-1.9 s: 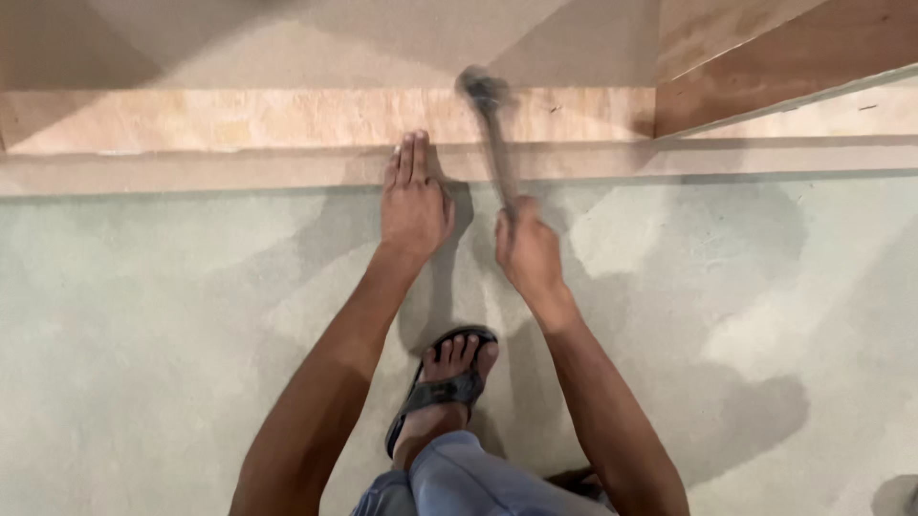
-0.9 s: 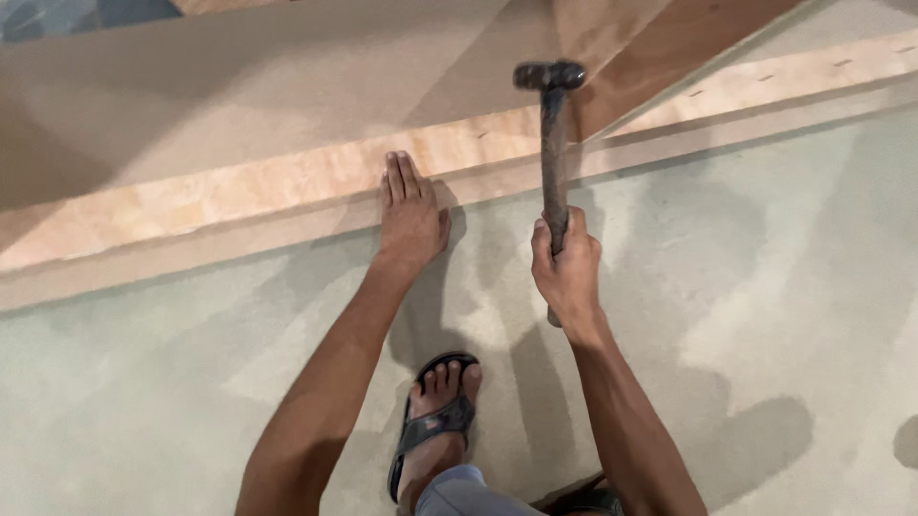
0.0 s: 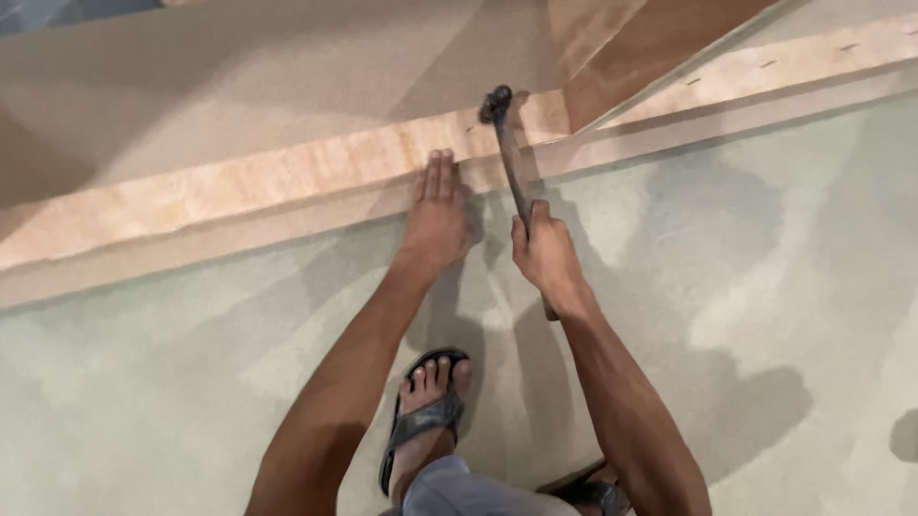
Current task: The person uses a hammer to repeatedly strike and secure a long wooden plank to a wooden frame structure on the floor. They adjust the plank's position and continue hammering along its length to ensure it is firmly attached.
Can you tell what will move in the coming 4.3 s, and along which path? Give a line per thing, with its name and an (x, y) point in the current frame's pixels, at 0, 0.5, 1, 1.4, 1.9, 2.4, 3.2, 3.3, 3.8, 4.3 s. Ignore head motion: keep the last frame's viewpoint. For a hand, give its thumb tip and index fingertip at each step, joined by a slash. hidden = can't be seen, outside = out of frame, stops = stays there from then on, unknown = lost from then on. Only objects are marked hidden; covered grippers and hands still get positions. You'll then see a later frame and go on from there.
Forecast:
ball-peen hammer with wooden handle: (516, 186) (510, 203) (535, 175) (497, 187) (523, 166) (544, 160) (510, 188) (520, 170) (509, 171) (503, 161)
left hand: (458, 220)/(447, 179) (453, 223)/(446, 177) (459, 229)/(447, 189) (458, 226)/(449, 185) (455, 220)/(447, 168) (450, 220)/(445, 172) (449, 219)/(443, 175) (446, 220)/(442, 170) (446, 220)/(438, 173) (446, 219)/(440, 160)

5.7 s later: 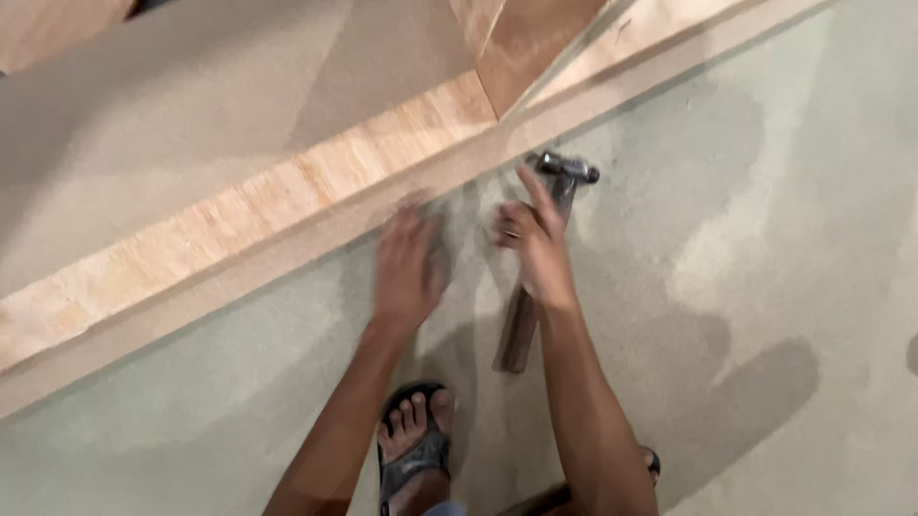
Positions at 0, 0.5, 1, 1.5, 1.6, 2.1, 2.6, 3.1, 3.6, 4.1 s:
left hand: (433, 255)/(436, 211) (267, 338)/(217, 320) (279, 332)/(228, 315) (262, 348)/(212, 333) (268, 347)/(218, 332) (257, 351)/(211, 334) (253, 355)/(207, 333) (151, 437)/(105, 443) (129, 447)/(80, 452) (117, 454)/(69, 457)
right hand: (515, 210)/(523, 175) (487, 185)/(525, 148) (453, 172)/(470, 150) (429, 197)/(404, 187) (396, 181)/(378, 187) (287, 153)/(268, 165) (286, 166)/(257, 172) (121, 371)/(56, 367) outside (35, 427)/outside

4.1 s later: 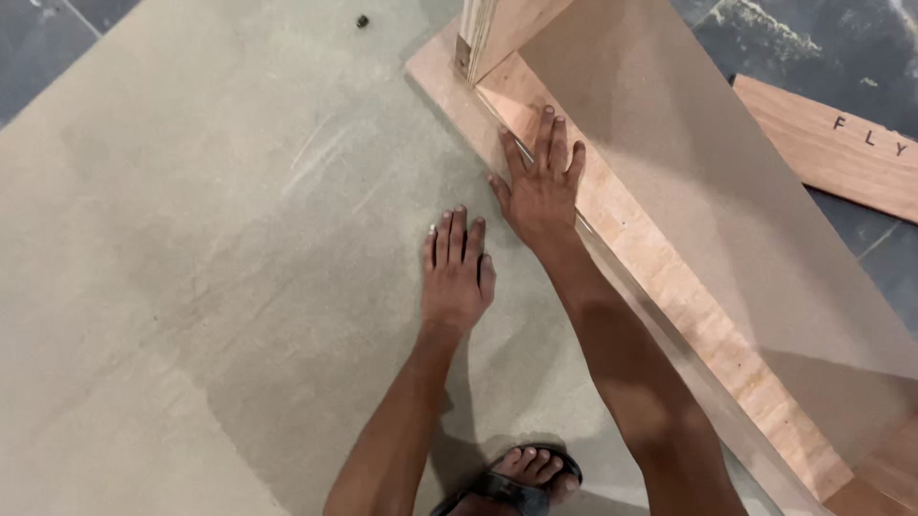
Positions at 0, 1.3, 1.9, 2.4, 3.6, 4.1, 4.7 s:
left hand: (486, 256)/(476, 214) (501, 277)/(492, 235) (503, 272)/(493, 230) (565, 277)/(532, 234) (455, 251)/(437, 211) (388, 241)/(346, 215) (376, 69)/(267, 16)
right hand: (491, 177)/(507, 128) (573, 288)/(599, 244) (602, 318)/(632, 276) (745, 252)/(686, 245) (631, 255)/(648, 242) (439, 167)/(440, 121) (417, 150)/(427, 98)

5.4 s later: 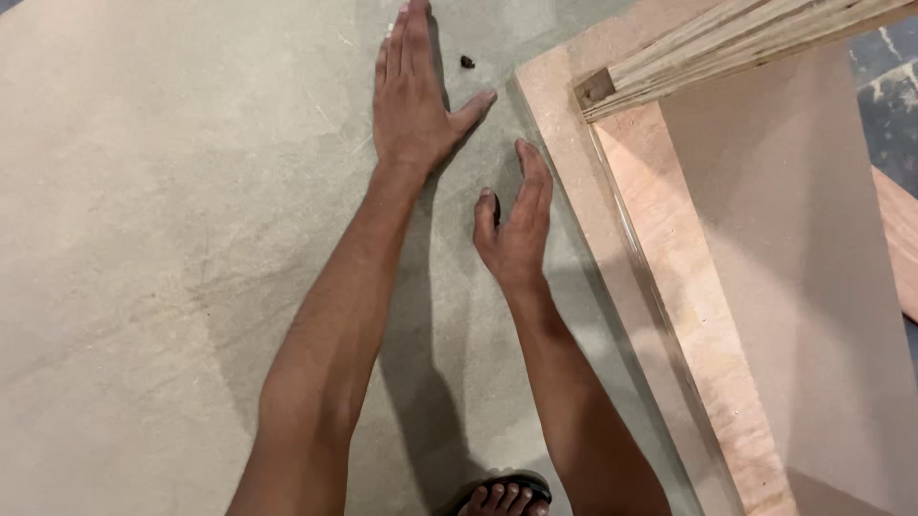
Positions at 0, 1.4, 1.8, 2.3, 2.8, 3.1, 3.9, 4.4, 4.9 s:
left hand: (490, 95)/(417, 2) (500, 128)/(472, 46) (486, 117)/(474, 51) (473, 153)/(448, 89) (576, 483)/(613, 456) (573, 513)/(622, 504) outside/(602, 510) (565, 507)/(610, 465) outside/(710, 481)
right hand: (490, 189)/(521, 146) (489, 183)/(526, 140) (490, 186)/(525, 144) (511, 364)/(543, 341) outside outside outside outside outside

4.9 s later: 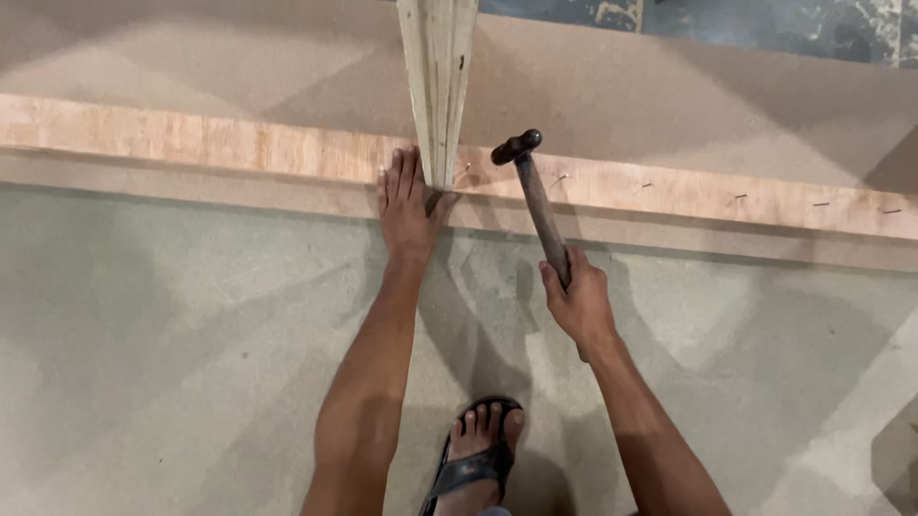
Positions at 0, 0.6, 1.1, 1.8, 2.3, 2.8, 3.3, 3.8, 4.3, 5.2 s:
ball-peen hammer with wooden handle: (544, 229) (512, 211) (504, 221) (529, 204) (551, 210) (556, 207) (510, 204) (516, 207) (553, 205) (564, 223)
left hand: (455, 194)/(415, 149) (447, 197)/(417, 159) (444, 197)/(414, 160) (446, 198)/(412, 162) (444, 203)/(412, 168) (444, 199)/(411, 164) (441, 195)/(408, 160) (441, 194)/(406, 158) (446, 256)/(447, 211) (443, 258)/(449, 214)
right hand: (545, 264)/(553, 262) (527, 254)/(540, 247) (518, 256)/(534, 247) (534, 270)/(548, 256) (534, 270)/(552, 256) (529, 268)/(549, 254) (510, 265)/(528, 254) (507, 264)/(522, 257) (522, 253)/(537, 237) (515, 256)/(529, 243)

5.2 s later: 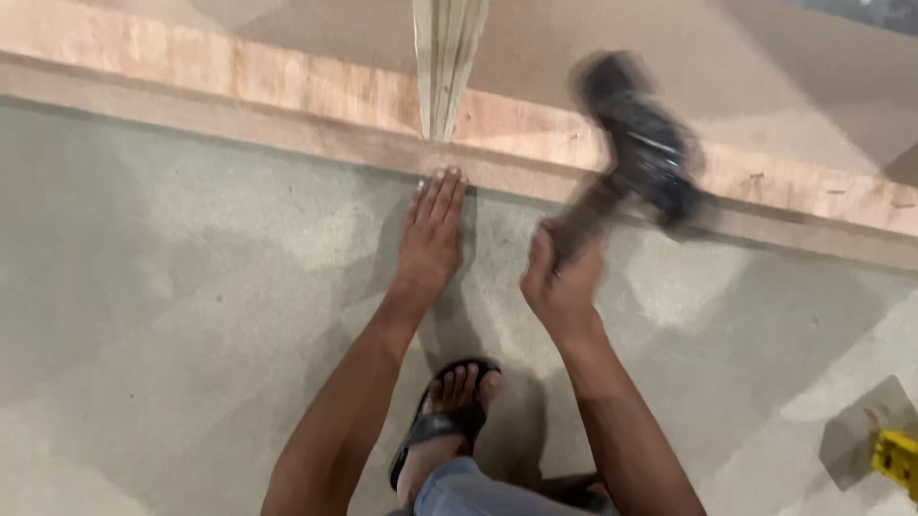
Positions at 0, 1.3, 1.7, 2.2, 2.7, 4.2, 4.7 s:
ball-peen hammer with wooden handle: (600, 201) (578, 190) (527, 158) (498, 149) (565, 192) (560, 89) (514, 197)
left hand: (449, 227)/(458, 180) (445, 229)/(455, 181) (442, 233)/(452, 180) (440, 227)/(449, 177) (468, 158)/(419, 139) (451, 167)/(402, 146) (451, 208)/(428, 172)
right hand: (535, 232)/(551, 218) (532, 235)/(544, 229) (525, 220)/(539, 204) (507, 209)/(516, 207) (543, 243)/(551, 239) (550, 106)/(563, 51) (515, 251)/(538, 206)

